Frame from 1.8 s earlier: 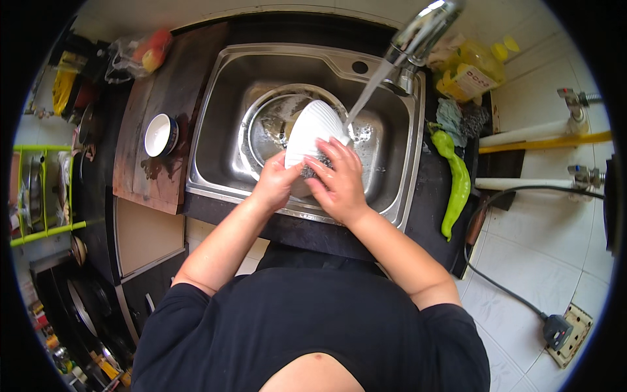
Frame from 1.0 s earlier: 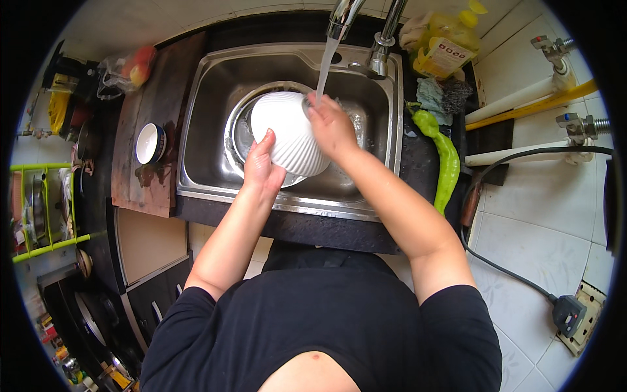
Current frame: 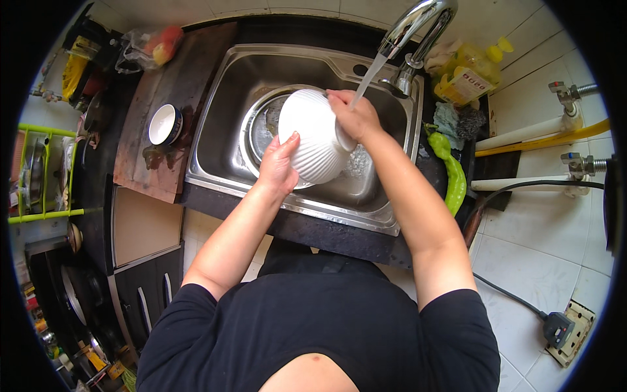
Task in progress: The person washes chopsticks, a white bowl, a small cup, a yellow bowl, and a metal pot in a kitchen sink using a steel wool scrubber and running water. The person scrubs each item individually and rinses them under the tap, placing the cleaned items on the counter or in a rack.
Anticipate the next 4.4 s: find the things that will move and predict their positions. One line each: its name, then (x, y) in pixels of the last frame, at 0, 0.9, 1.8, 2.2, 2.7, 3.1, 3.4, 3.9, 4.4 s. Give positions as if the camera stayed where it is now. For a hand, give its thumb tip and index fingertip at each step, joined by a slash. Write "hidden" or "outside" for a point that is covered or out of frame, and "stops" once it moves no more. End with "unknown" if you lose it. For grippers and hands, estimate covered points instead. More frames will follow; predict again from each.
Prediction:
large white ribbed bowl: (313, 135) (320, 138) (322, 131) (318, 139) (314, 140) (300, 121) (302, 138) (308, 134) (335, 134)
steel wool scrubber: hidden hidden hidden hidden hidden (342, 150) (348, 156) (356, 164) hidden
left hand: (297, 134)/(299, 126) (314, 140)/(318, 130) (317, 150)/(323, 133) (316, 152)/(320, 138) (317, 154)/(318, 135) (280, 117)/(293, 108) (290, 130)/(305, 123) (260, 129)/(289, 120) (302, 118)/(318, 121)
right hand: (332, 100)/(330, 95) (299, 125)/(289, 114) (332, 94)/(327, 87) (311, 98)/(305, 88) (292, 137)/(278, 128) (340, 107)/(335, 100) (288, 111)/(286, 97) (351, 115)/(345, 116) (350, 134)/(342, 125)

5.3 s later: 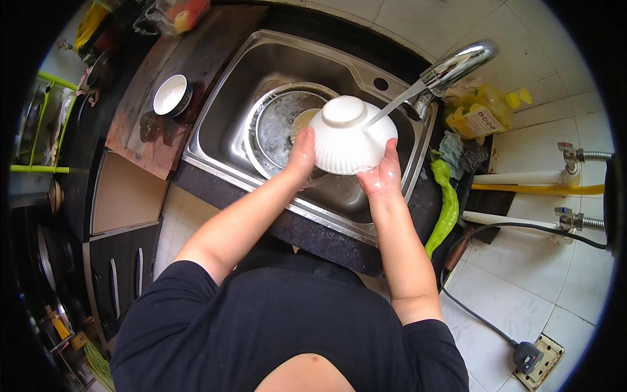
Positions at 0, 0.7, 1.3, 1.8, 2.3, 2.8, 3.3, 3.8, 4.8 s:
large white ribbed bowl: (351, 135) (347, 122) (354, 138) (330, 148) (334, 129) (328, 124) (187, 68) (138, 55) (183, 50)
small blue and white bowl: (172, 96) (172, 96) (172, 96) (172, 96) (172, 96) (172, 96) (172, 96) (195, 98) (354, 138)
left hand: (312, 129)/(313, 125) (358, 159)/(365, 147) (336, 154)/(336, 118) (309, 122)/(305, 101) (311, 162)/(314, 147) (289, 148)/(296, 114) (181, 103)/(197, 91) (139, 78)/(148, 72) (253, 115)/(264, 117)
right hand: (393, 137)/(368, 127) (381, 141)/(349, 137) (362, 172)/(357, 155) (351, 178)/(338, 173) (341, 160)/(334, 160) (334, 128)/(326, 123) (262, 119)/(266, 120) (216, 109)/(216, 109) (358, 158)/(363, 147)

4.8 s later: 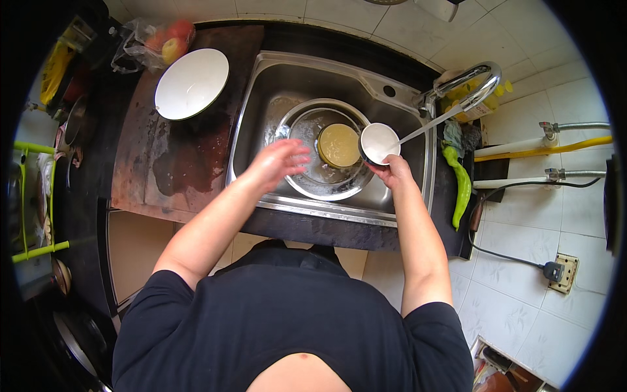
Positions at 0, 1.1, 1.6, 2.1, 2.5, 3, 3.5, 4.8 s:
small blue and white bowl: (379, 144) (375, 145) (369, 142) (363, 152) (373, 139) (370, 147) (352, 138) (190, 87)
left hand: (296, 143)/(301, 142) (367, 146)/(367, 139) (356, 152)/(352, 136) (353, 143)/(343, 147) (366, 138)/(363, 141) (359, 154)/(354, 141) (332, 144)/(333, 122) (233, 89)/(230, 72)
right hand: (383, 160)/(382, 148) (386, 149)/(387, 132) (369, 156)/(365, 162) (377, 164)/(377, 160) (387, 154)/(388, 147) (380, 155)/(373, 161) (360, 159)/(355, 159) (356, 151)/(350, 147)

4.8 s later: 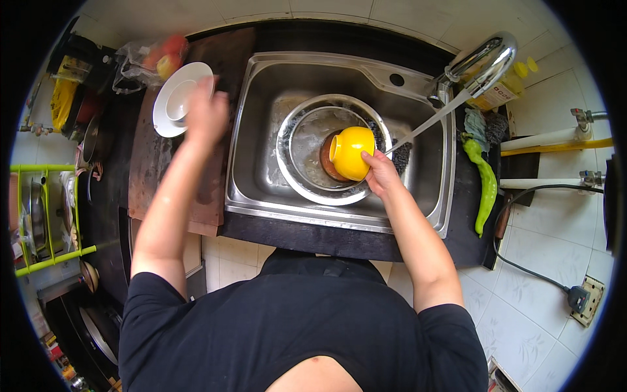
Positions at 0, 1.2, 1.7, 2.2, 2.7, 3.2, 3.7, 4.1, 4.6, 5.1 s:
yellow bowl with white interior: (353, 153) (402, 147) (399, 152) (394, 158) (300, 160) (230, 193) (181, 195) (169, 197) (150, 208) (137, 217)
wide steel basin: (332, 149) (332, 149) (332, 149) (332, 149) (332, 149) (331, 151) (321, 150) (314, 143) (290, 141) (246, 143)
perforated steel steamer pot: (330, 148) (330, 148) (330, 148) (330, 148) (330, 148) (328, 148) (319, 144) (312, 139) (296, 136) (261, 144)
round orange-brown dish: (336, 157) (336, 157) (336, 157) (336, 157) (336, 157) (337, 151) (327, 149) (307, 138) (267, 144) (229, 161)
left hand: (222, 99)/(217, 82) (360, 129)/(375, 123) (397, 176)/(394, 167) (366, 169)/(352, 142) (280, 173)/(264, 161) (234, 201)/(227, 186) (208, 196)/(204, 181) (207, 194)/(203, 178) (199, 199)/(197, 183) (194, 204)/(193, 186)
right hand: (364, 151)/(358, 146) (409, 137)/(394, 131) (399, 146)/(393, 142) (391, 153)/(391, 170) (390, 159)/(391, 149) (378, 156)/(380, 160) (375, 156)/(376, 156) (367, 140)/(365, 140) (342, 128)/(343, 130) (283, 141)/(296, 144)

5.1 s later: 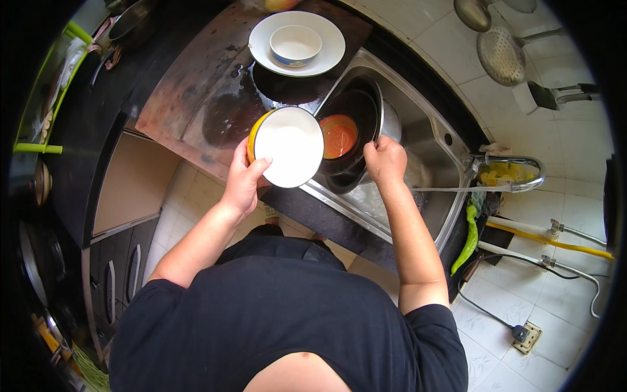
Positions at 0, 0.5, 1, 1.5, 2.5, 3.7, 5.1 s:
yellow bowl with white interior: (286, 147) (284, 146) (291, 144) (315, 152) (404, 210) (470, 215) (425, 190)
steel wool scrubber: (418, 201) (418, 201) hidden hidden (469, 221) (493, 233) (452, 205)
wide steel basin: (364, 132) (366, 128) (387, 146) (400, 161) (404, 166) stops
gray-green dishcloth: hidden hidden (372, 162) (381, 150) (391, 160) stops
left hand: (269, 157)/(261, 134) (267, 156)/(260, 136) (273, 153)/(267, 133) (295, 156)/(290, 139) (396, 209)/(393, 195) (470, 217)/(459, 195) (424, 189)/(416, 169)
right hand: (371, 143)/(377, 151) (364, 141)/(369, 149) (413, 165)/(414, 170) (409, 195)/(404, 198) (455, 225)/(462, 205) (513, 196)/(511, 191) (419, 212)/(422, 194)

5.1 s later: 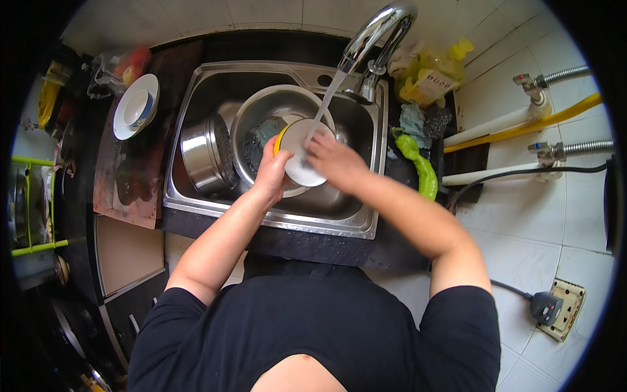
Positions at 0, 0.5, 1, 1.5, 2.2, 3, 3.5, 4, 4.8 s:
yellow bowl with white interior: (305, 152) (285, 138) (293, 146) (294, 143) (296, 137) (309, 135) (306, 154) (304, 137) (315, 165)
steel wool scrubber: (312, 152) (272, 160) (306, 147) (280, 164) (288, 156) hidden hidden (322, 157) (337, 144)
left hand: (292, 152)/(285, 135) (266, 144)/(262, 131) (277, 147)/(277, 135) (275, 148)/(268, 134) (287, 132)/(277, 120) (275, 123)/(295, 120) (291, 141)/(303, 140) (274, 132)/(290, 127) (333, 134)/(326, 130)
right hand: (314, 180)/(305, 157) (277, 170)/(271, 161) (308, 167)/(301, 163) (279, 169)/(278, 165) (294, 166)/(288, 161) (344, 124)/(339, 123) (303, 121)/(301, 117) (317, 131)/(308, 125) (314, 153)/(309, 140)

